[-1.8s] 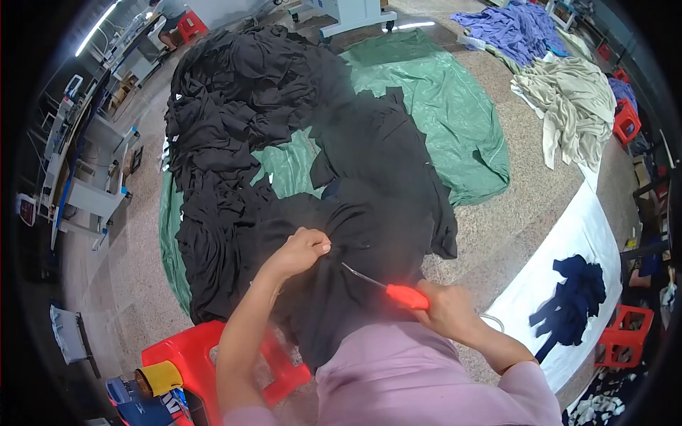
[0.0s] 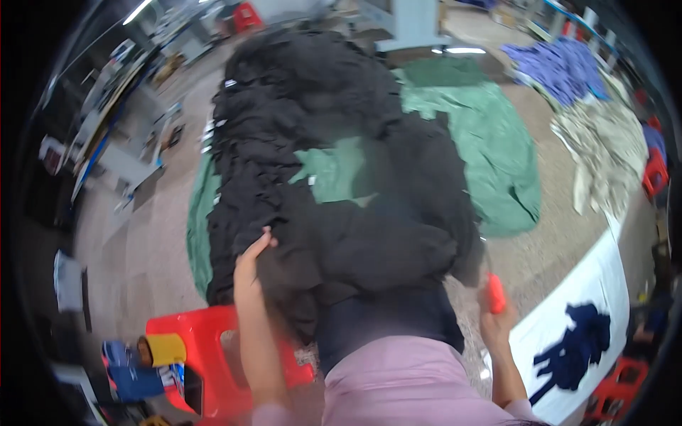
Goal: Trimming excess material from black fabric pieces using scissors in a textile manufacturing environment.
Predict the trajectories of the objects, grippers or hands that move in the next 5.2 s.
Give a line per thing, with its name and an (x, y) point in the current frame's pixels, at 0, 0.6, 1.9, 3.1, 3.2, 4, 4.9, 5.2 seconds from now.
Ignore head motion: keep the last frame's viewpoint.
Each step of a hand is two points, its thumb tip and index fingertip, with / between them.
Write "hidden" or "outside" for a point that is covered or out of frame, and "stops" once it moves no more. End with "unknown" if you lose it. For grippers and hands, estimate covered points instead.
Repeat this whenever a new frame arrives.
red-handled scissors: (494, 285) (475, 272) (465, 244) (604, 241) (593, 232) (433, 297) (443, 289) (449, 284)
black garment: (320, 261) (173, 220) hidden hidden hidden hidden hidden hidden
black garment: hidden (372, 254) (357, 235) (402, 308) (398, 311) (370, 283) (379, 280) (382, 284)
left hand: (242, 236)/(247, 227) (138, 270)/(145, 263) (274, 197)/(240, 173) (256, 315)/(256, 310) (276, 303)/(274, 300) (379, 254)/(381, 245) (391, 238)/(391, 226) (400, 238)/(404, 227)
right hand: (482, 292)/(486, 288) (465, 282)/(472, 275) (453, 250)/(464, 233) (572, 237)/(589, 203) (563, 230)/(577, 195) (433, 313)/(442, 289) (438, 304)/(452, 297) (448, 300)/(464, 296)

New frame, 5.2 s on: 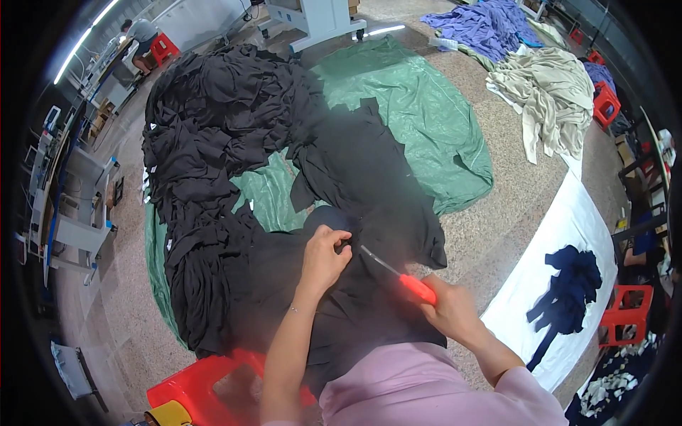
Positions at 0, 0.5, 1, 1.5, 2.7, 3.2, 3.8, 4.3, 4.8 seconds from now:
red-handled scissors: (408, 282) (403, 277) (405, 276) (385, 320) (389, 306) (416, 313) (406, 314) (434, 290) (489, 255)
black garment: (343, 296) (345, 297) (345, 298) (333, 289) (326, 294) (331, 292) (328, 292) (328, 291) (319, 271)
left hand: (347, 247)/(347, 235) (348, 251)/(345, 237) (350, 249)/(347, 238) (330, 309)/(327, 306) (390, 309)/(392, 279) (399, 315)/(403, 285) (399, 314)/(404, 284) (420, 311)/(419, 274) (194, 234)/(209, 230)
right hand: (412, 299)/(427, 290) (416, 297)/(430, 285) (420, 299)/(430, 284) (387, 338)/(401, 302) (407, 318)/(418, 309) (430, 325)/(446, 317) (421, 325)/(435, 314) (430, 306)/(439, 291) (475, 265)/(485, 257)

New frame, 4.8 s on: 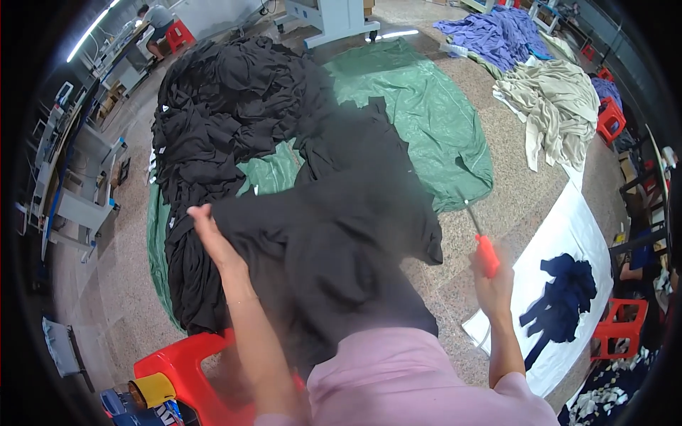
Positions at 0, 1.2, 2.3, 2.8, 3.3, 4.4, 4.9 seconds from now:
red-handled scissors: (485, 247) (448, 234) (452, 221) (418, 236) (401, 302) (388, 298) (381, 295)
black garment: (320, 250) (100, 181) hidden hidden hidden hidden hidden
black garment: hidden (324, 254) (319, 341) (346, 289) (345, 290) stops
right hand: (471, 255)/(481, 249) (440, 246)/(445, 235) (429, 254)/(426, 225) (416, 251)/(419, 227) (412, 314)/(406, 293) (387, 311)/(394, 292) (389, 311)/(398, 299)

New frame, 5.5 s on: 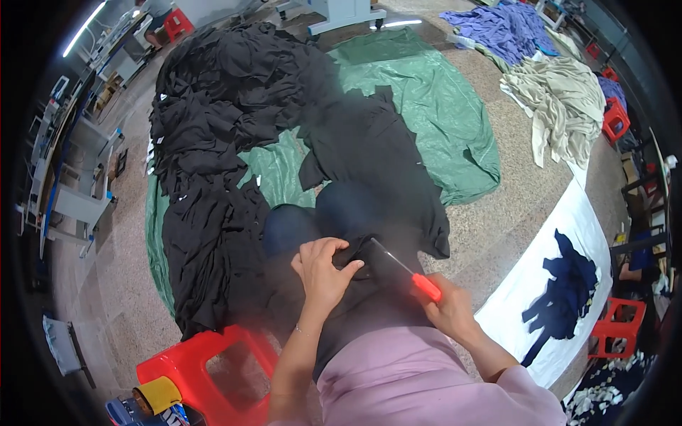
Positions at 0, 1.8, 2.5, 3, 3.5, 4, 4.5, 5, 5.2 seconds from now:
red-handled scissors: (420, 281) (422, 310) (402, 316) (390, 309) (439, 285) (404, 228) (395, 230) (387, 231) (387, 231)
black garment: (357, 288) (356, 292) (346, 291) (342, 287) (350, 284) (359, 283) (361, 290) stops
left hand: (359, 262)/(345, 249) (355, 271)/(352, 273) (332, 272)/(332, 262) (336, 255)/(329, 261) (328, 227)/(321, 219) (366, 282)/(366, 278) (364, 257)/(358, 248) (354, 249)/(356, 257) (353, 247)/(357, 257)
right hand: (414, 293)/(424, 287) (424, 324)/(440, 316) (408, 328)/(419, 317) (400, 324)/(408, 311) (430, 294)/(440, 287) (395, 242)/(404, 227) (377, 244)/(394, 228) (369, 245)/(388, 230) (370, 245)/(388, 230)

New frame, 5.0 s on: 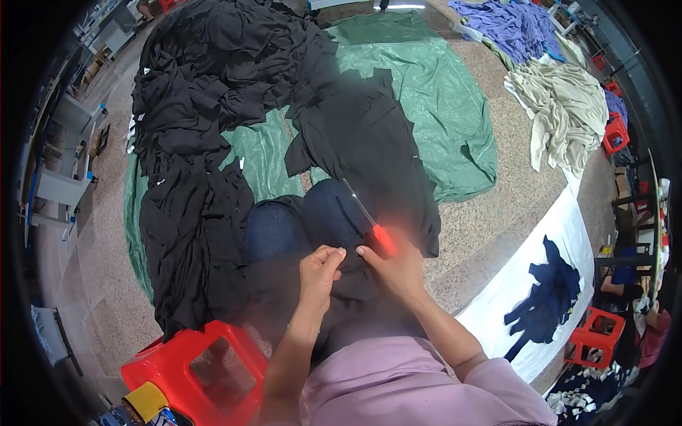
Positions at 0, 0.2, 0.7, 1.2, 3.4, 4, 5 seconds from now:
red-handled scissors: (379, 233) (380, 234) (374, 239) (367, 227) (444, 237) (454, 212) (429, 198)
black garment: (350, 293) (350, 293) (351, 297) (339, 301) (138, 244) (192, 234) hidden
left hand: (343, 250)/(345, 259) (341, 248)/(345, 259) (346, 263)/(339, 242) (321, 269)/(324, 267) unknown
right hand: (360, 249)/(380, 231) (360, 248)/(381, 231) (361, 257)/(375, 225) (355, 248)/(372, 216) (438, 248)/(441, 235) (442, 223)/(456, 214) (410, 215)/(434, 193)

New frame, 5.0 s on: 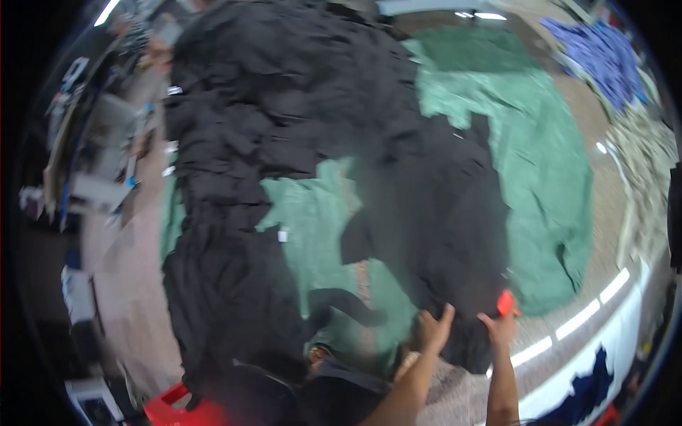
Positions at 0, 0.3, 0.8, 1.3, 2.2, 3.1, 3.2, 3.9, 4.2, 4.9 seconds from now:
red-handled scissors: (506, 300) (500, 309) (497, 314) (508, 267) hidden outside outside outside outside outside
stack of black garments: (442, 229) (444, 235) (444, 226) (446, 228) hidden outside outside outside stops
left hand: (453, 303)/(428, 310) (450, 299)/(433, 317) (465, 306)/(449, 324) (456, 277)/(478, 290) unknown
right hand: (479, 317)/(513, 294) (480, 321)/(495, 298) (474, 316)/(488, 303) (479, 294)/(501, 260) unknown

